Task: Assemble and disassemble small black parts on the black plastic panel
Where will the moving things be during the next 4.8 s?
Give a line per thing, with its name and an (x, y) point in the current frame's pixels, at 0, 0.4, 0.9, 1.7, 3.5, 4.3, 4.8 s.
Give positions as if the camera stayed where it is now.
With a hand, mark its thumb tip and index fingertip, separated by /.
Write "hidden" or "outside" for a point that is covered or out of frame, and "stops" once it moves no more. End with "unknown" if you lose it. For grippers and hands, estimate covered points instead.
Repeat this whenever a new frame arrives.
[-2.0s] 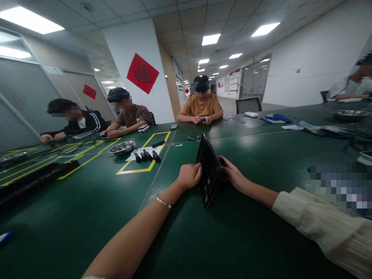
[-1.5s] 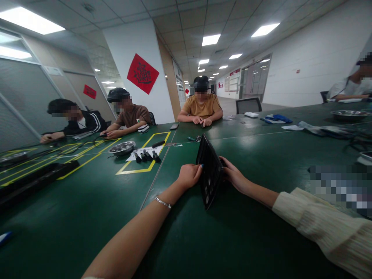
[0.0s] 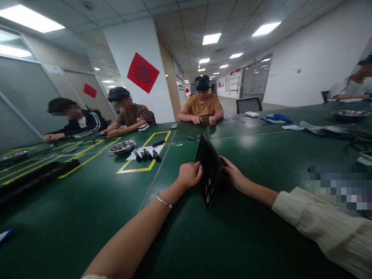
glossy black plastic panel: (210, 170) (210, 170) (210, 170) (210, 169) (211, 180) (215, 185) (212, 187)
black hinge bracket with metal plate: hidden hidden hidden hidden (224, 162) (215, 165) (218, 168)
left hand: (202, 168)/(199, 171) (202, 167)/(199, 171) (202, 169)/(199, 173) (202, 167)/(198, 174) (185, 159)/(186, 164) (183, 158)/(185, 161) (186, 158)/(188, 162)
right hand: (220, 168)/(216, 157) (220, 168)/(216, 157) (219, 168)/(216, 158) (219, 167)/(217, 157) (219, 171)/(220, 152) (217, 175)/(212, 156) (212, 177)/(210, 159)

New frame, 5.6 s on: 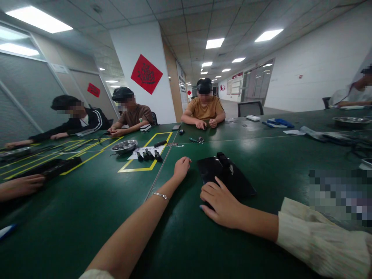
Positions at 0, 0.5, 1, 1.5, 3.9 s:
glossy black plastic panel: (227, 178) (235, 169) (261, 159) (294, 157) (313, 160)
black hinge bracket with metal plate: (224, 163) (234, 156) (263, 149) (295, 147) hidden
right hand: (202, 209)/(201, 203) (216, 181)/(212, 171) (239, 162)/(238, 157) (268, 158)/(266, 153) unknown

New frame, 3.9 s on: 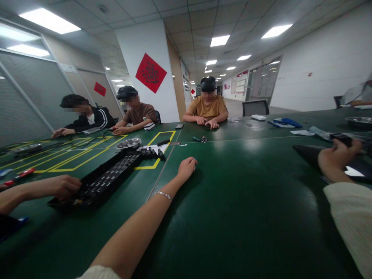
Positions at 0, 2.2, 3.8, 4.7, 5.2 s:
glossy black plastic panel: (325, 161) hidden (259, 143) (222, 186) (222, 186)
left hand: (194, 160)/(196, 165) (185, 156)/(187, 158) stops

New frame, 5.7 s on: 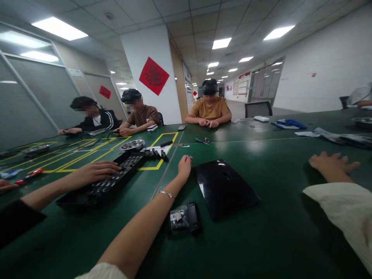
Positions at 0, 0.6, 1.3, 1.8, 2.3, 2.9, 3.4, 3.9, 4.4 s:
black hinge bracket with metal plate: (184, 219) (184, 219) (184, 219) (184, 219) (184, 219) (182, 220) (185, 220) (201, 222) (223, 168)
left hand: (189, 158)/(191, 160) (189, 158)/(192, 160) (190, 157)/(192, 159) (190, 157)/(193, 159) (190, 157)/(193, 160) (195, 160)/(197, 160) stops
right hand: (313, 153)/(324, 156) (306, 158)/(310, 158) unknown

